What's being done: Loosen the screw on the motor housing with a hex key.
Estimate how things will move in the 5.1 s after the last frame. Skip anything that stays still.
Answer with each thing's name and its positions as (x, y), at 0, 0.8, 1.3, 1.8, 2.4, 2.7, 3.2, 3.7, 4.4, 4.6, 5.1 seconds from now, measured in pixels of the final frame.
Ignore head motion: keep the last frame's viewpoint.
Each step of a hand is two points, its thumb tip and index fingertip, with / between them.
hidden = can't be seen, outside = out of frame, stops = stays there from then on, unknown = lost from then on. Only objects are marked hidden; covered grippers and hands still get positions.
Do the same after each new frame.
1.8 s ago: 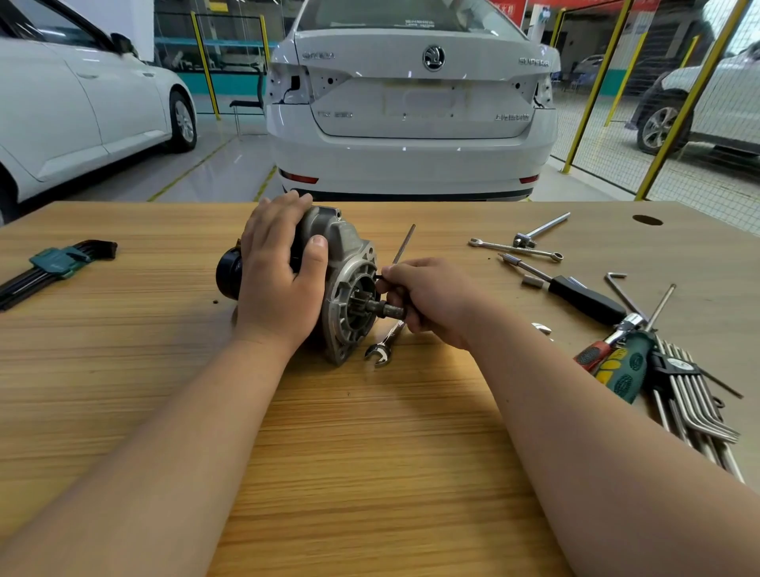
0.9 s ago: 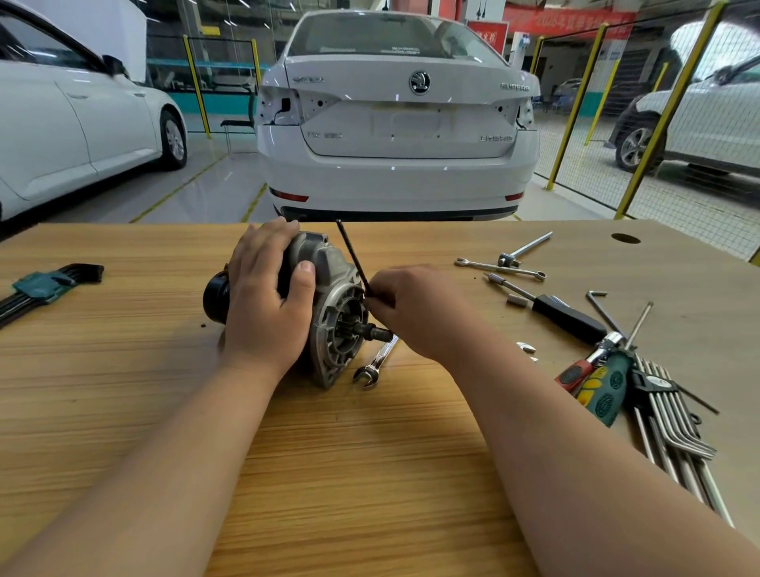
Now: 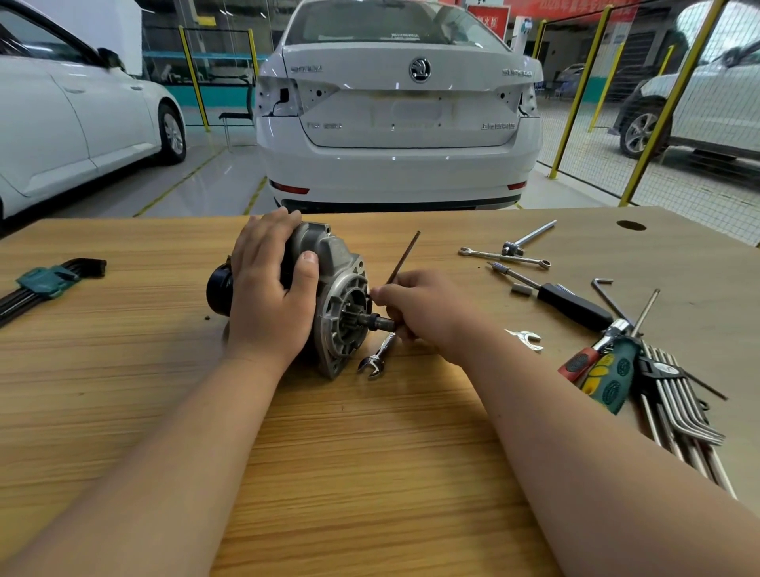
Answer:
black L-shaped hex key: (400, 262) (377, 292) (394, 262) (352, 273) (394, 260) (397, 272) (372, 237) (350, 263) (343, 313) (367, 304) (397, 262)
right hand: (369, 290)/(376, 307) (370, 292)/(376, 302) (367, 287)/(367, 303) (367, 290)/(373, 296) (370, 286)/(371, 299) (367, 293)/(365, 302) (361, 286)/(375, 299) (365, 289)/(375, 296) (377, 302)/(375, 300) (391, 287)/(392, 290) (369, 294)/(373, 306)

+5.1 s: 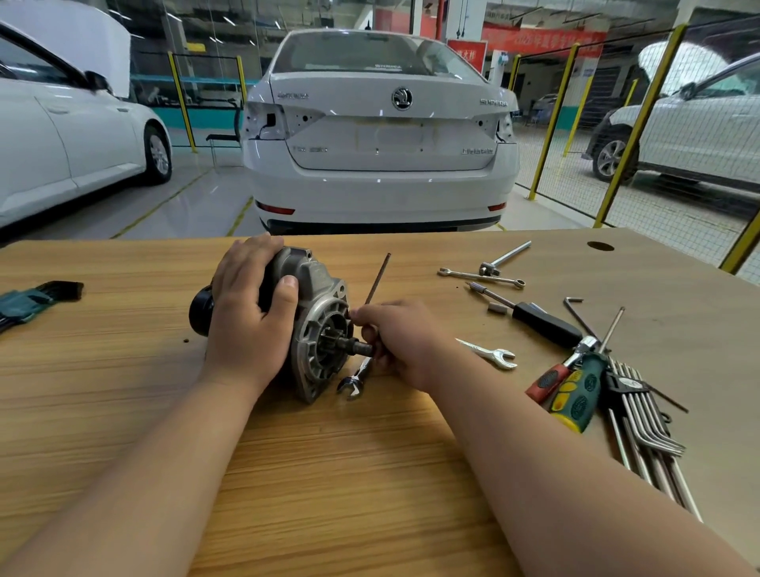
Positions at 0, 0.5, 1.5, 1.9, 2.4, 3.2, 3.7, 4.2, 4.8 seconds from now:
black L-shaped hex key: (375, 283) (376, 290) (377, 276) (370, 266) (365, 262) (378, 277) (375, 287) (372, 288) (327, 312)

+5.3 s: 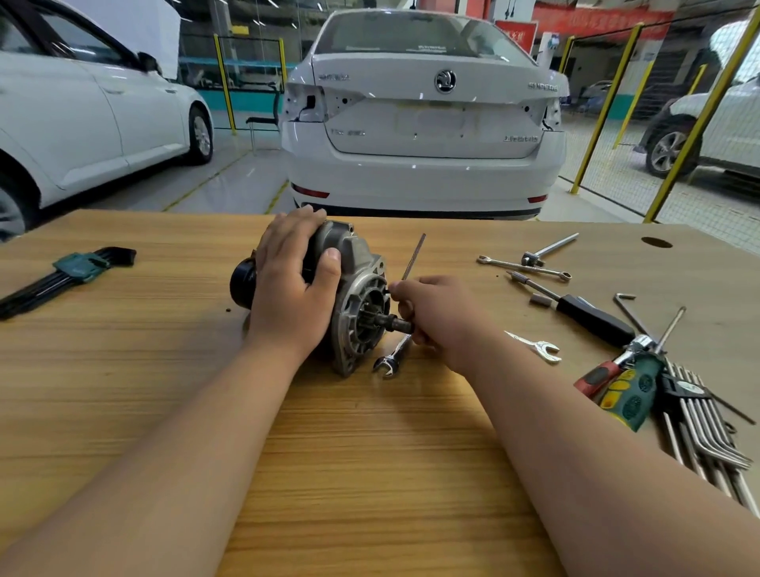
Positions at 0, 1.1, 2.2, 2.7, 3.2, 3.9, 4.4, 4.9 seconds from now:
black L-shaped hex key: (412, 259) (406, 267) (389, 295) (414, 260) (410, 256) (383, 241) (357, 296) (417, 258)

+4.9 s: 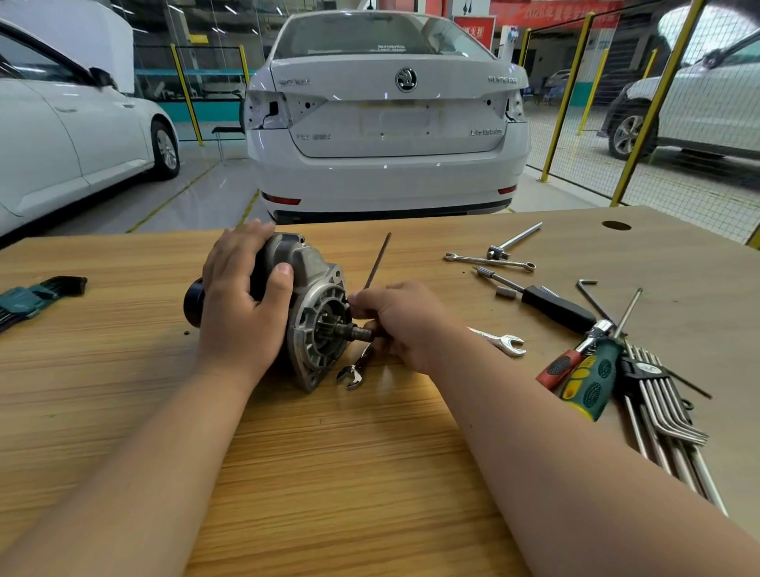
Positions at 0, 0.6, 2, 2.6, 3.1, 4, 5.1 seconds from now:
black L-shaped hex key: (376, 263) (371, 275) (324, 265) (312, 337) (313, 316) (382, 269) (377, 285)
grey metal starter motor: (291, 308) (290, 308) (290, 306) (289, 307) (290, 307) (284, 298) (290, 292)
left hand: (280, 266)/(274, 226) (279, 266)/(273, 226) (279, 265)/(271, 226) (279, 265)/(271, 226) (279, 266)/(272, 228) (253, 246)/(226, 232) (247, 241)/(271, 257)
right hand: (349, 301)/(352, 310) (346, 297)/(348, 312) (346, 295)/(338, 285) (319, 329)/(308, 320) (330, 311)/(320, 305) (374, 273)/(367, 271) (362, 286)/(358, 291)

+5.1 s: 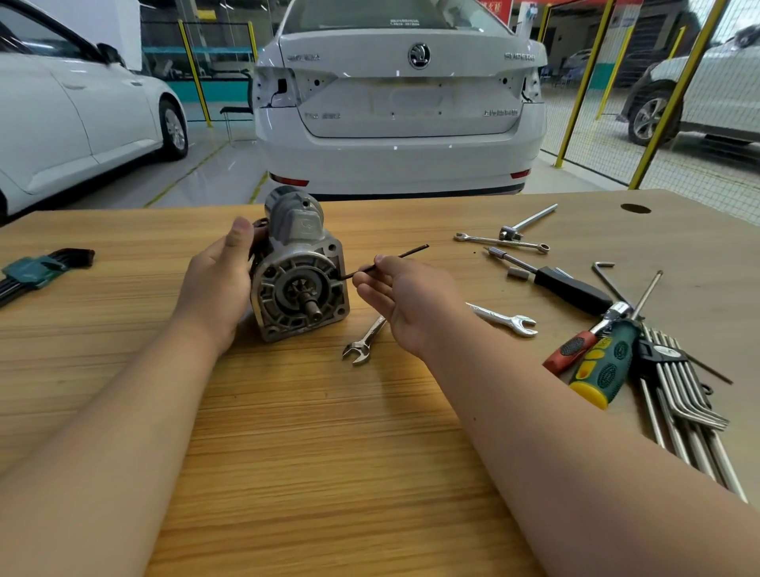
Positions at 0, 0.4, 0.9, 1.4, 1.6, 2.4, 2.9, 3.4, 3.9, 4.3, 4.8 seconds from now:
black L-shaped hex key: (386, 261) (390, 272) (392, 277) (352, 222) (281, 276) (387, 258) (411, 276) (396, 271) (415, 278) (393, 258) (316, 232)
left hand: (253, 209)/(278, 230) (265, 226)/(281, 240) (265, 228)/(284, 237) (262, 230)/(283, 239) (262, 228)/(284, 239) (265, 233)/(288, 240) (264, 231)/(287, 238) (266, 234)/(287, 239) (265, 232)/(289, 236) (267, 233)/(291, 239) (268, 233)/(292, 244)
right hand: (370, 262)/(367, 267) (346, 276)/(335, 295) (351, 277)/(338, 288) (333, 260)/(340, 284) (329, 274)/(330, 270) (343, 284)/(342, 291) (340, 283)/(343, 295) (341, 281)/(342, 298) (340, 276)/(339, 287) (344, 274)/(346, 296) (348, 271)/(348, 272)

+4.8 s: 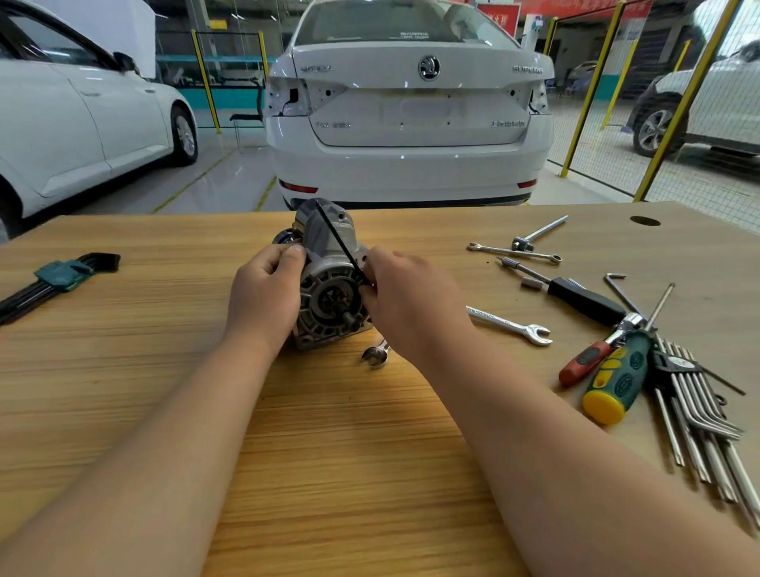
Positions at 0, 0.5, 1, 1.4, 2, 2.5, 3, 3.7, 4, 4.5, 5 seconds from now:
black L-shaped hex key: (341, 242) (308, 299) (410, 271) (408, 269) (412, 264) (413, 253) (423, 274) (424, 277) (425, 279) (423, 267) (420, 255)
left hand: (294, 242)/(317, 252) (295, 243)/(318, 252) (294, 243)/(312, 248) (294, 243)/(312, 245) (294, 243)/(319, 249) (294, 242)/(319, 249) (295, 243)/(315, 251) (294, 241)/(316, 245) (296, 241)/(315, 247) (309, 241)/(317, 246) (348, 262)/(318, 241)
right hand: (370, 279)/(371, 280) (355, 290)/(343, 281) (366, 285)/(369, 296) (370, 285)/(366, 293) (365, 278)/(362, 287) (370, 282)/(370, 289) (367, 294)/(367, 309) (368, 286)/(368, 295) (369, 286)/(363, 298) (376, 274)/(374, 297) (382, 270)/(382, 299)

